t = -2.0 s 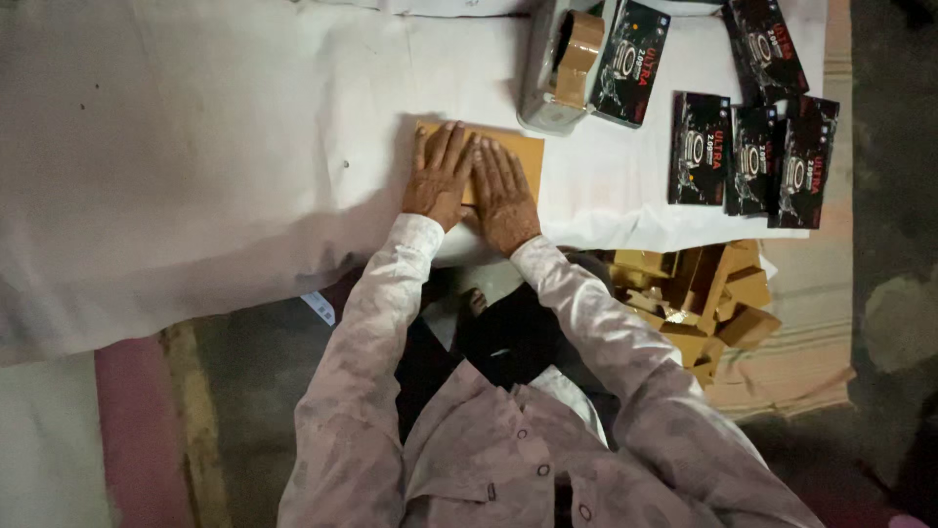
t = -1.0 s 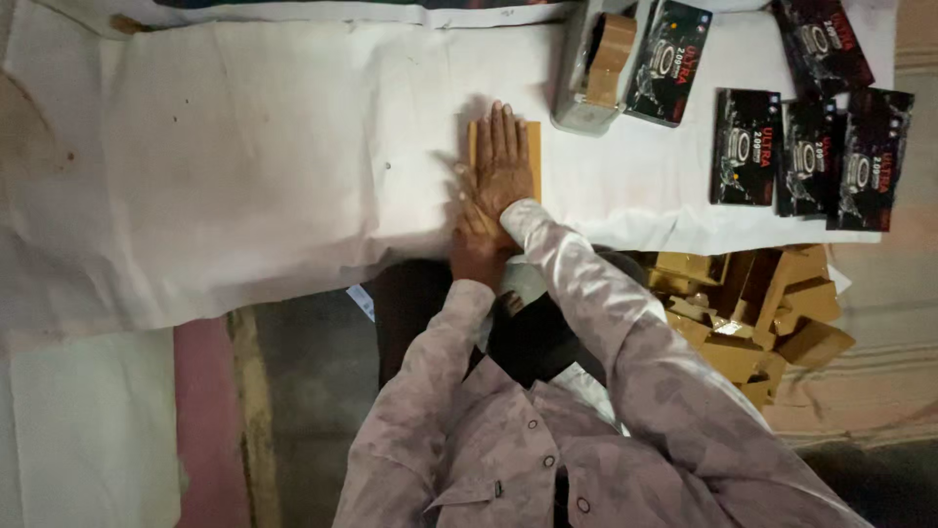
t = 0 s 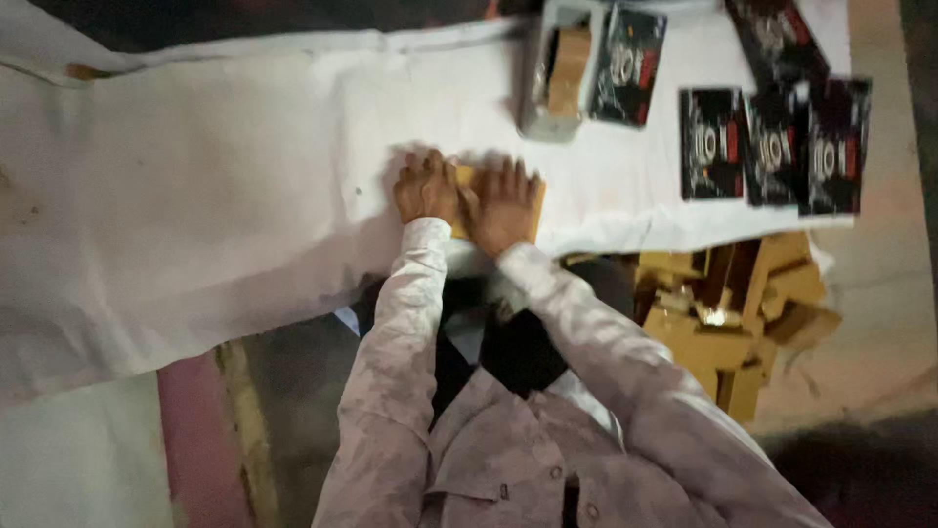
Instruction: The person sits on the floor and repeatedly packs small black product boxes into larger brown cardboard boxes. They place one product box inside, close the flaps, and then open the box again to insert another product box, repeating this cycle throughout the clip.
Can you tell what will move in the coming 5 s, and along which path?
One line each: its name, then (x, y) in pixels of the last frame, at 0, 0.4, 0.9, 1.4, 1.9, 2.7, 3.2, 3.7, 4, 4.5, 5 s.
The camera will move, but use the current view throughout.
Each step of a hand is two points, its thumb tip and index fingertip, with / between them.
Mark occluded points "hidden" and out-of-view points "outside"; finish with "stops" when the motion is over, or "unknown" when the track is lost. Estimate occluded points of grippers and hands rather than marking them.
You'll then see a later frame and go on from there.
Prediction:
brown cardboard box: (481, 202) (469, 207) (466, 213) (472, 220) (470, 214) (487, 238) (471, 213) stops
left hand: (450, 163)/(433, 165) (429, 168)/(417, 177) (464, 202)/(444, 171) (481, 225)/(442, 197) (470, 212)/(429, 200) (502, 265)/(454, 213) (483, 234)/(481, 214) (434, 199)/(419, 184) (424, 192)/(414, 193) (433, 215)/(417, 208) (425, 214)/(413, 220)
right hand: (469, 196)/(496, 169) (486, 166)/(504, 171) (463, 273)/(474, 204) (499, 224)/(514, 177) (485, 229)/(503, 200) (496, 178)/(505, 178) (523, 188)/(509, 170) (436, 192)/(447, 182) (445, 191)/(459, 179) (472, 205)/(496, 166) (458, 236)/(493, 194)

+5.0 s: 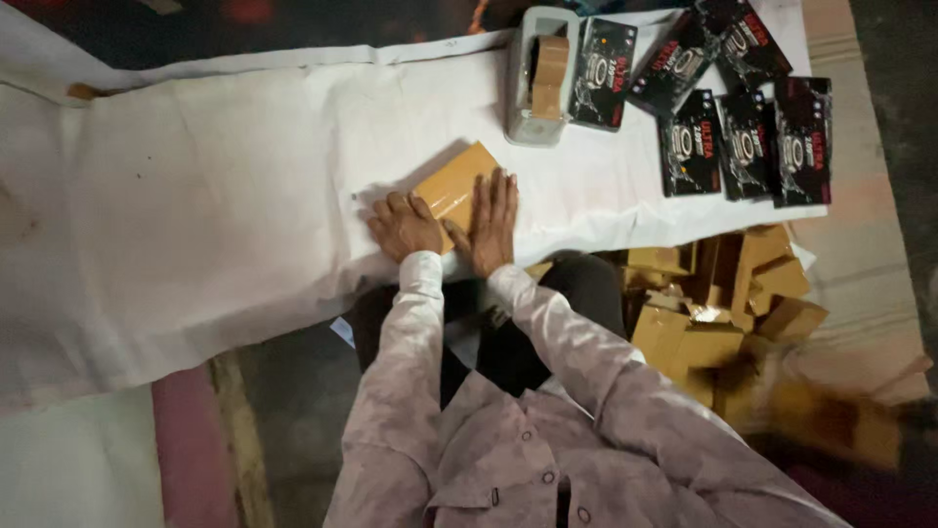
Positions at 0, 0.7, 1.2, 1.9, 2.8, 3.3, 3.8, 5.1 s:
brown cardboard box: (453, 199) (448, 171) (456, 194) (494, 149) (462, 181) (497, 226) (788, 321) (809, 370)
brown cardboard box: hidden (711, 251) (711, 251) (711, 251) (711, 251) (711, 251) (711, 251) (670, 213)
left hand: (413, 195)/(401, 202) (442, 200)/(424, 205) (455, 234)/(443, 240) (438, 194)/(393, 171) (423, 179)/(403, 183) (458, 226)/(448, 221) (490, 300)/(493, 293) (445, 290)/(451, 281)
right hand: (446, 218)/(481, 175) (460, 191)/(479, 153) (482, 232)/(505, 200) (546, 134)/(559, 127) (500, 160)/(517, 146) (544, 223)/(566, 196) (815, 370)/(808, 357) (665, 260)/(674, 262)

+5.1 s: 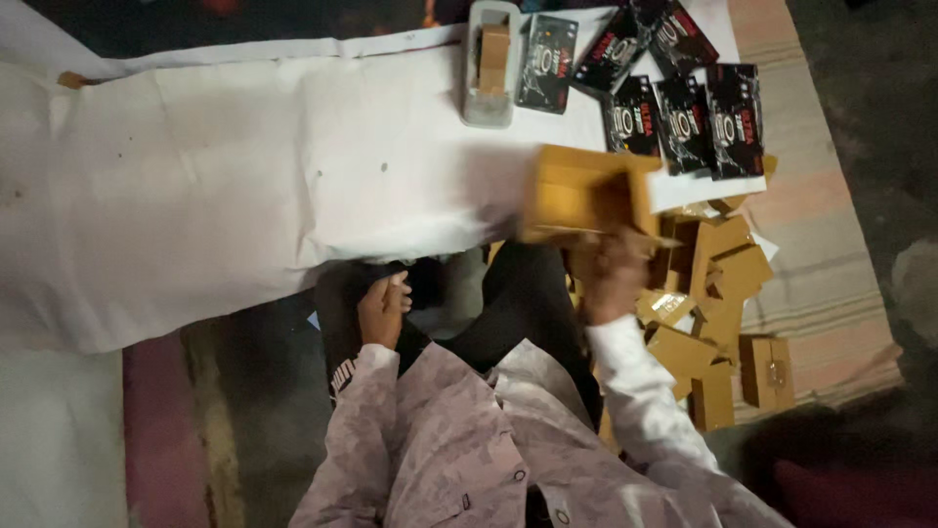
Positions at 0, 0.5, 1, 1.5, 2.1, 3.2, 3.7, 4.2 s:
brown cardboard box: (589, 198) (417, 152) (413, 144) (418, 154) (426, 159) (416, 165) stops
black ULTRA smartwatch box: (632, 117) (632, 117) (631, 128) (499, 155) (486, 146) (390, 144) (396, 158) (399, 163)
left hand: (396, 280)/(403, 273) (349, 201)/(316, 191) (395, 188)/(359, 145) (390, 195)/(381, 180) (395, 192)/(390, 181) (412, 200)/(388, 131) (448, 195)/(434, 144) (434, 193)/(430, 187)
right hand: (587, 239)/(596, 241) (463, 197)/(468, 190) (617, 176)/(657, 146) (536, 213)/(533, 170) (507, 171)/(520, 138) (472, 156)/(479, 155) (471, 161)/(487, 156) (460, 171)/(477, 157)

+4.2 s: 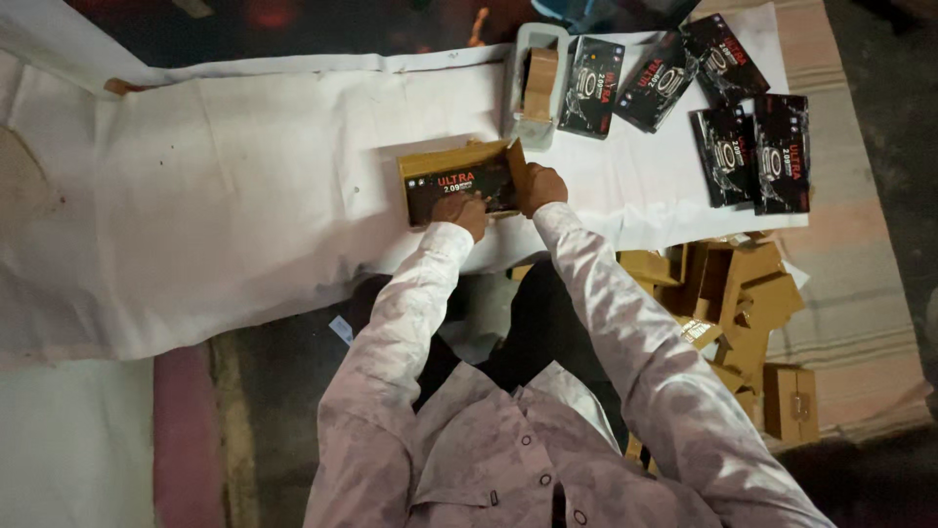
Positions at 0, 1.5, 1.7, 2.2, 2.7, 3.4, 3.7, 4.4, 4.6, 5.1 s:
brown cardboard box: (462, 183) (428, 195) (441, 200) (439, 202) (446, 193) (454, 177) (470, 167) (469, 168) (469, 166) (446, 182)
black ULTRA smartwatch box: (459, 194) (428, 203) (428, 203) (428, 203) (428, 203) hidden hidden hidden hidden hidden
strip of brown packing tape: hidden hidden hidden hidden hidden hidden hidden (541, 114) (540, 115) (546, 161)
left hand: (483, 215)/(478, 208) (442, 240)/(394, 190) (436, 238)/(389, 194) (438, 256)/(403, 196) (453, 214)/(410, 152) (489, 221)/(473, 145) (507, 207)/(522, 127) (506, 206)/(511, 128) (513, 200)/(503, 116) (460, 223)/(458, 171)
right hand: (508, 192)/(526, 178) (475, 235)/(472, 207) (476, 233)/(472, 213) (477, 242)/(468, 217) (495, 190)/(515, 176) (561, 106)/(576, 110) (547, 93)/(567, 110) (535, 136)/(535, 142) (536, 140)/(537, 148) (550, 172)/(548, 172)

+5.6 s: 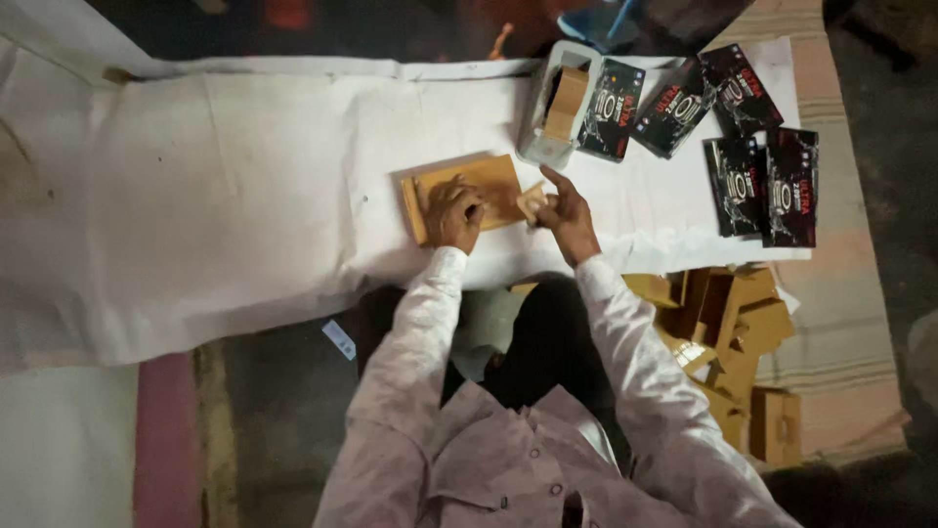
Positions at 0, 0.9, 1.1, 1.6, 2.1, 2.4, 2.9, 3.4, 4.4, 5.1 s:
brown cardboard box: (462, 199) (467, 199) (466, 199) (465, 195) (455, 202) (470, 200) (467, 188) (471, 197) (465, 174) (460, 174)
strip of brown packing tape: (532, 202) (465, 203) (467, 200) (462, 195) (456, 201) (464, 195) (464, 195) hidden hidden hidden
left hand: (486, 204)/(483, 198) (470, 255)/(468, 244) (460, 251)/(463, 248) (468, 232)/(464, 193) (440, 227)/(433, 219) (417, 222)/(418, 213) (426, 269)/(423, 274) (433, 192)/(430, 193) (417, 189)/(410, 165) (282, 238)/(264, 223)
right hand: (535, 206)/(542, 164) (478, 182)/(479, 150) (481, 188)/(487, 152) (466, 217)/(474, 190) (469, 193)/(506, 163) (485, 198)/(509, 170) (482, 183)/(488, 147) (448, 170)/(484, 135) (436, 178)/(462, 134) (424, 185)/(459, 133)

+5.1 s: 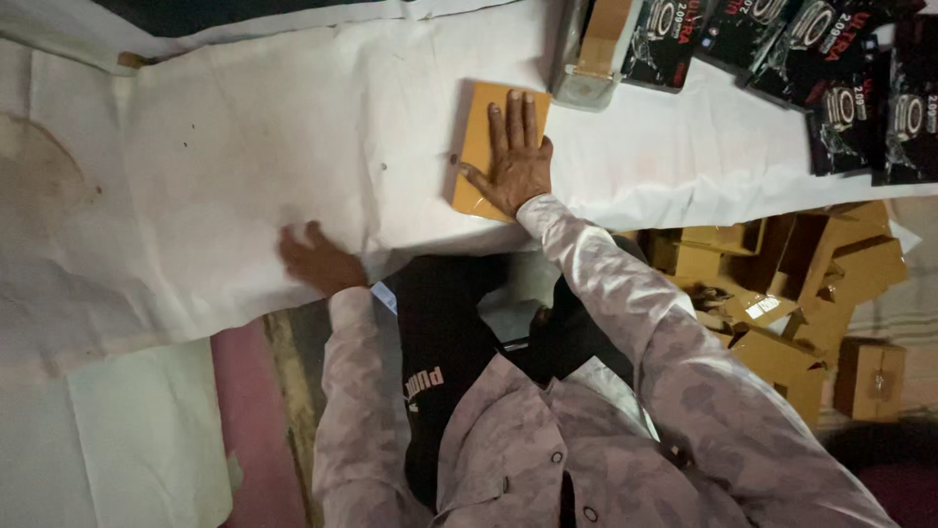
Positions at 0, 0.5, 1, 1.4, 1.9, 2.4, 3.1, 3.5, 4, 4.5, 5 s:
brown cardboard box: (500, 153) (503, 154) (497, 147) (486, 154) (492, 147) (486, 144) (488, 144) (482, 144) (480, 166) (477, 177) (482, 169)
left hand: (325, 233)/(307, 219) (350, 191)/(350, 208) (383, 186)/(388, 189) (462, 170)/(457, 157) (450, 178)/(443, 162) (377, 275)/(376, 268) (316, 270)/(313, 275) (467, 135)/(457, 105) (459, 115)/(448, 105) (426, 177)/(417, 188) (449, 140)/(435, 142)
right hand: (461, 168)/(497, 104) (463, 164)/(501, 102) (464, 177)/(480, 107) (460, 135)/(485, 85) (467, 149)/(490, 98) (463, 154)/(486, 98) (462, 150)/(488, 95) (473, 137)/(488, 91) (474, 136)/(466, 96) (497, 189)/(524, 149) (502, 136)/(516, 123)

